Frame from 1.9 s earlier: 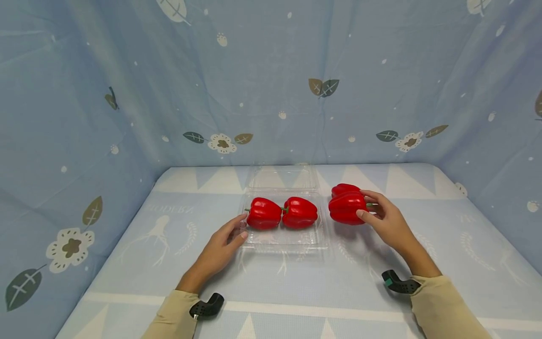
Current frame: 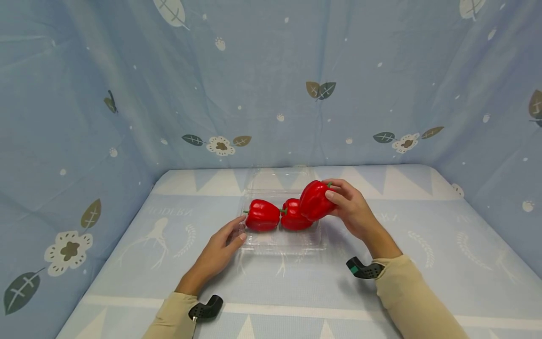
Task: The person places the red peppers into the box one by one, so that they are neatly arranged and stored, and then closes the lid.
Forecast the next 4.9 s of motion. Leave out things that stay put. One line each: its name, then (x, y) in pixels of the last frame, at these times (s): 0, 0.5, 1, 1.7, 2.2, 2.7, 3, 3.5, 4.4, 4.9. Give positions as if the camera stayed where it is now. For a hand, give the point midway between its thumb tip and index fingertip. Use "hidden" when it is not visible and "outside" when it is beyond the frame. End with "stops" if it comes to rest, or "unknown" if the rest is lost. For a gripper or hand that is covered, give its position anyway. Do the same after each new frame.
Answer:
red bell pepper: (317, 201) (307, 201) (298, 205) (289, 211) (284, 215) (276, 220) (270, 224) (266, 226) (264, 228) (264, 230)
right hand: (323, 187) (312, 188) (300, 192) (287, 197) (279, 206) (270, 213) (265, 220) (263, 224) (259, 227) (258, 230)

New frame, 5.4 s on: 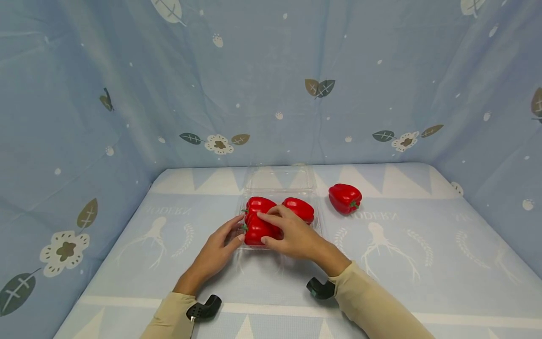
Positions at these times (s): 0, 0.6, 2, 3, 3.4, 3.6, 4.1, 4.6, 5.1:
right hand: (257, 229) (256, 229) (264, 228) (323, 203) (348, 190) (357, 188) (356, 193) (349, 198) (347, 199)

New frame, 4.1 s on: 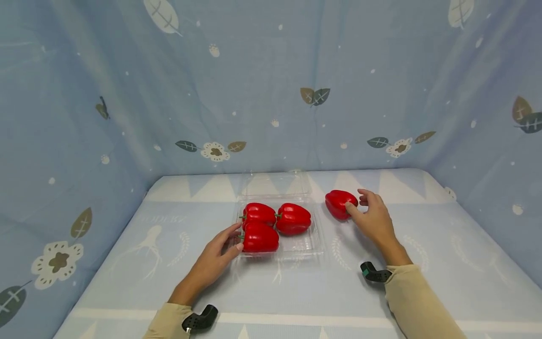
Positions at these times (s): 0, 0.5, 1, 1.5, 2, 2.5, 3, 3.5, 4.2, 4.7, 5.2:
red bell pepper: (340, 203) (341, 204) (341, 204) (342, 204) (342, 205) (343, 203) (340, 201) (336, 207) (335, 213) (333, 210) (332, 208)

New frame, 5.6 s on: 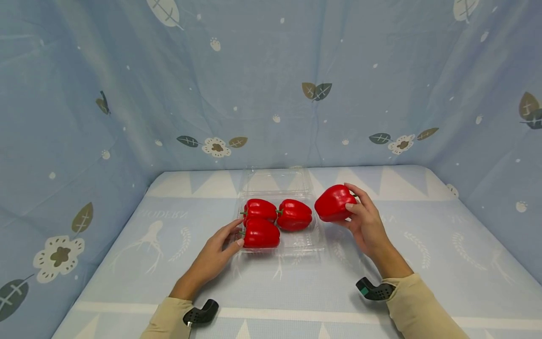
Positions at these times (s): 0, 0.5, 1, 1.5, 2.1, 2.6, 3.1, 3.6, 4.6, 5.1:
red bell pepper: (335, 203) (336, 204) (334, 205) (323, 207) (313, 214) (307, 221) (301, 228) (300, 230) stops
right hand: (343, 194) (345, 194) (336, 195) (327, 192) (310, 205) (300, 215) (294, 224) (292, 228) stops

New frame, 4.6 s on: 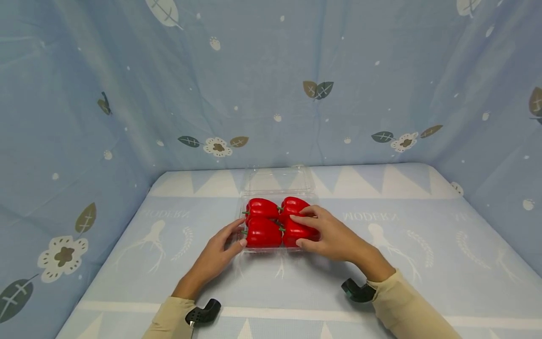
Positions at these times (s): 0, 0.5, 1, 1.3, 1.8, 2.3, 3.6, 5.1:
right hand: (292, 230) (294, 232) (295, 233) (294, 235) (315, 204) (323, 188) (311, 181) (322, 164)

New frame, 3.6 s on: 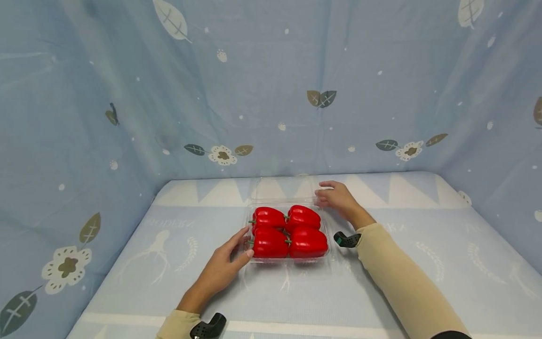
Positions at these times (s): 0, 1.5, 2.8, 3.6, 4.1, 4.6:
clear plastic hinged box lid: (285, 188) (287, 181) (290, 198) (289, 214) (289, 227) (288, 228)
left hand: (250, 239) (251, 240) (250, 238) (249, 238) (246, 239) (237, 235)
right hand: (316, 188) (327, 172) (329, 189) (325, 207) (320, 225) (319, 230)

